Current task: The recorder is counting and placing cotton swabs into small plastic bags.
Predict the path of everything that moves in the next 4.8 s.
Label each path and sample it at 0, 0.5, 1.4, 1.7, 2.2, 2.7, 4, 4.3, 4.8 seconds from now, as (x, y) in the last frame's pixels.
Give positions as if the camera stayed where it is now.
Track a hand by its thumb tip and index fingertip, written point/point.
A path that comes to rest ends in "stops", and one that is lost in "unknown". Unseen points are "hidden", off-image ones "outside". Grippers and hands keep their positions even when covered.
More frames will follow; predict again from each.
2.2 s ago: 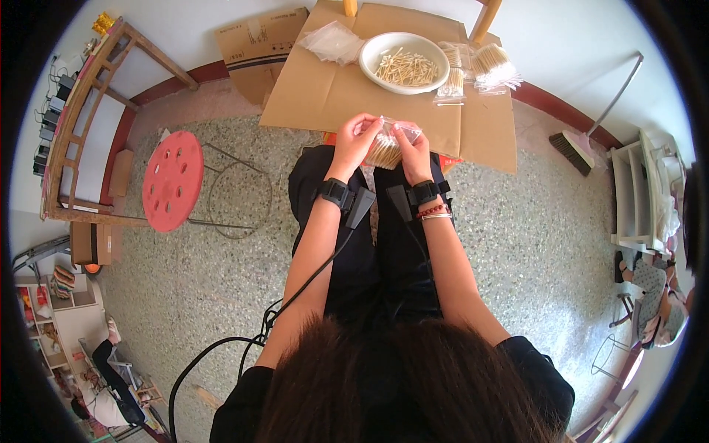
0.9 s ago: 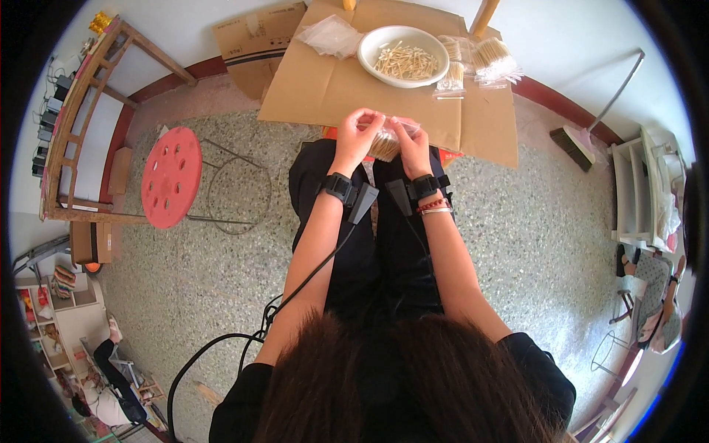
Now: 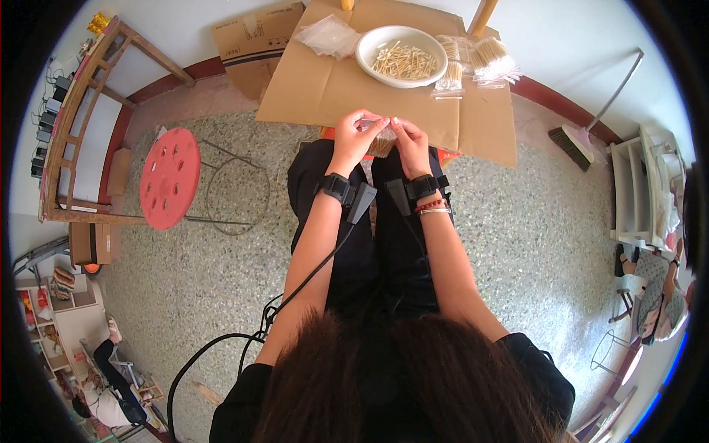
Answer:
small plastic bag full of cotton swabs: (382, 138) (384, 137) (390, 138) (401, 128) (390, 120) (386, 134) (489, 50) (476, 57) (459, 50)
left hand: (386, 121)/(383, 120) (383, 122)/(383, 121) (384, 114)/(391, 112) (397, 139)/(392, 123) (383, 130)/(379, 117) (371, 118)/(370, 97) (347, 123)/(347, 113) stops
right hand: (392, 123)/(386, 120) (401, 124)/(390, 121) (419, 116)/(406, 109) (436, 115)/(419, 107) (415, 116)/(410, 102) (392, 138)/(400, 111) (500, 48)/(509, 44) (487, 69)/(486, 54) (472, 61)/(468, 48)

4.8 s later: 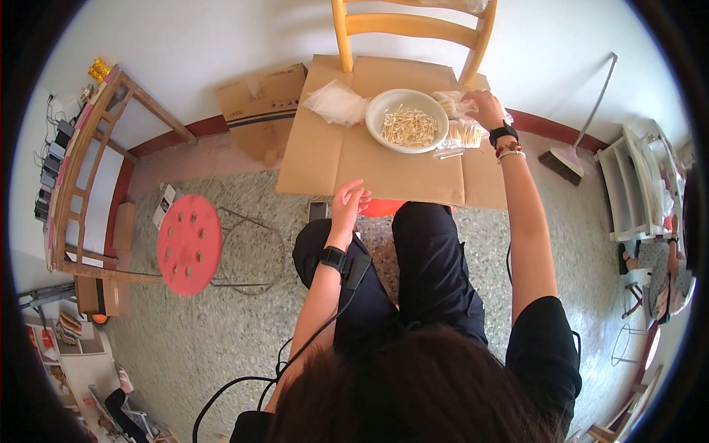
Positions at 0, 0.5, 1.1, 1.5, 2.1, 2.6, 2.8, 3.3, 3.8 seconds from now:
clear zip bag, nearly empty: hidden hidden (330, 79) (357, 180) (357, 197) (374, 199) (380, 192) (394, 199) (386, 193)
left hand: (360, 189)/(362, 181) (360, 187)/(363, 181) (361, 185)/(365, 180) (324, 175)/(348, 170) unknown
right hand: (468, 114)/(464, 102) (357, 109)/(358, 107) (349, 83)/(345, 78) (384, 173)/(377, 158) (389, 212)/(382, 207) (406, 200)/(398, 196) (415, 196)/(409, 191) (436, 188)/(426, 180) (389, 216)/(392, 215)

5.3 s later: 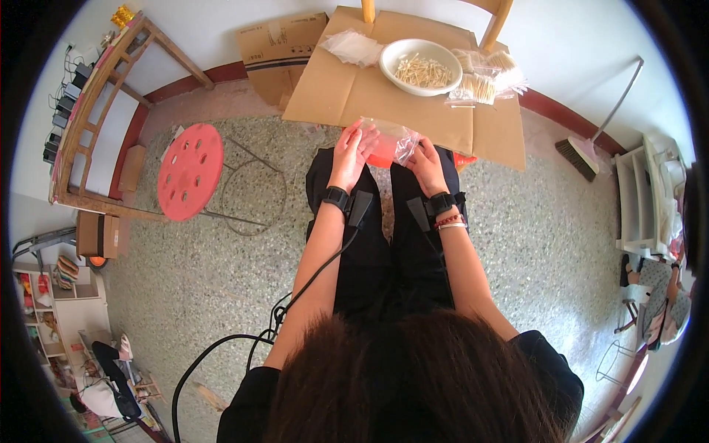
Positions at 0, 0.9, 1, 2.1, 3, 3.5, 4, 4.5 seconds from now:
clear zip bag, nearly empty: (389, 141) (380, 107) (382, 104) (372, 77) stops
left hand: (361, 131)/(362, 121) (348, 104)/(347, 97) (346, 98)/(345, 92) (289, 36)/(280, 19) (250, 85)/(244, 80) (231, 107)/(226, 104) (221, 37)/(218, 26) (379, 49)/(377, 43)
right hand: (411, 144)/(407, 134) (420, 142)/(417, 129) (420, 141)/(417, 128) (403, 87)/(405, 91) (404, 94)/(406, 91) (410, 82)/(409, 81) (401, 45)/(403, 41) (411, 41)/(420, 35)

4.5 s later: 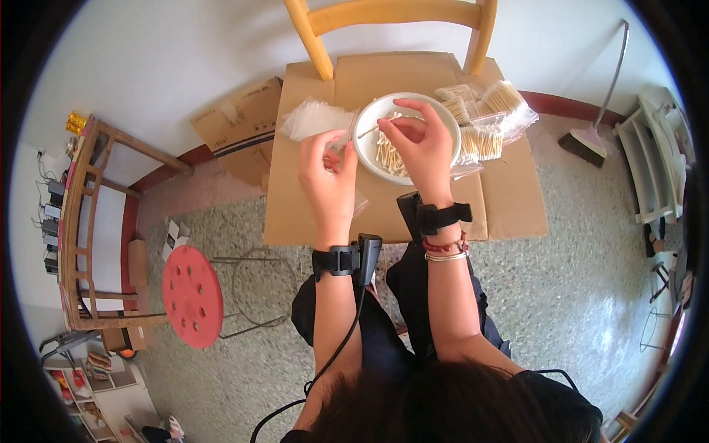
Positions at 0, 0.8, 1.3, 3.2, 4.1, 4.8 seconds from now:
clear zip bag, nearly empty: (357, 202) (357, 202) (337, 190) (325, 169) (347, 201) (334, 207)
wooden cotton swab: (374, 128) (328, 148) (346, 142) (331, 159) hidden hidden
left hand: (346, 144)/(342, 136) (334, 147)/(331, 139) (353, 214)/(340, 207) (320, 168)/(319, 161) (335, 183)/(331, 176) (322, 154)/(320, 146)
right hand: (387, 123)/(395, 105) (357, 145)/(357, 138) (366, 143)/(371, 145) (399, 140)/(393, 131) (405, 156)/(391, 143) (351, 142)/(351, 125)

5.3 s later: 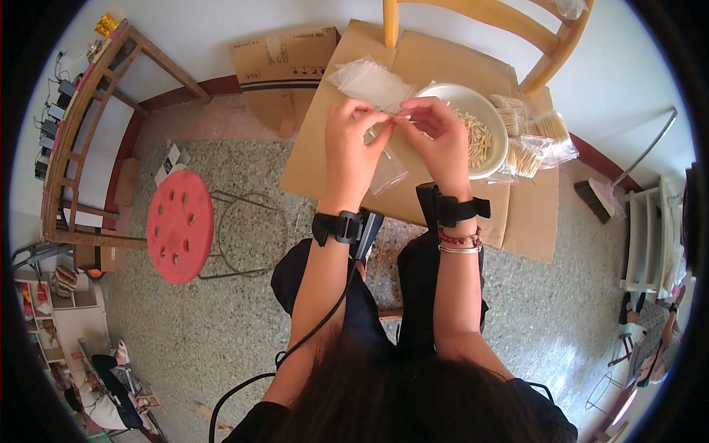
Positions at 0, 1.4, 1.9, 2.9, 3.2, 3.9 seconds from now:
clear zip bag, nearly empty: (385, 172) (368, 147) (374, 144) (375, 141) (377, 141) (380, 176)
wooden cotton swab: (395, 115) (390, 129) (391, 143) (376, 138) (379, 139) hidden
left hand: (384, 123)/(385, 110) (381, 170)/(379, 170) (370, 148)/(366, 148) (379, 140)/(372, 138) (379, 141)/(375, 136) (384, 165)/(373, 156)
right hand: (401, 121)/(406, 106) (406, 132)/(410, 130) (407, 141)/(413, 141) (385, 139)/(389, 133) (386, 142)/(389, 137) (441, 134)/(436, 121)

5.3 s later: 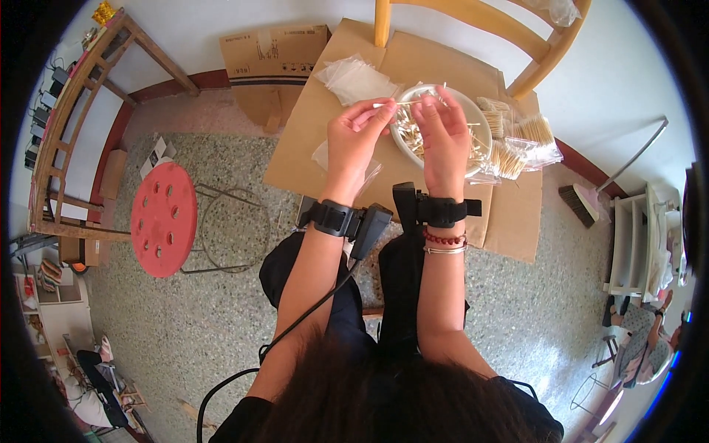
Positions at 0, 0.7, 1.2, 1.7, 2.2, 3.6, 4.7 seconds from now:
clear zip bag, nearly empty: (360, 166) (360, 166) (360, 166) (339, 152) (358, 134) (375, 153) (372, 171)
wooden cotton swab: (399, 103) (385, 102) (378, 102) (394, 101) (379, 123) hidden hidden
wooden cotton swab: hidden hidden hidden hidden hidden (424, 127) (440, 98)
left hand: (392, 109)/(392, 100) (394, 115)/(389, 113) (376, 107)/(379, 103) (376, 172)/(365, 166) (354, 145)/(349, 143) (371, 151)/(363, 150) (369, 111)/(370, 116)
right hand: (429, 105)/(434, 92) (394, 108)/(397, 100) (400, 109)/(400, 103) (415, 107)/(415, 102) (394, 121)/(398, 119) (421, 128)/(421, 121) (448, 103)/(454, 96)

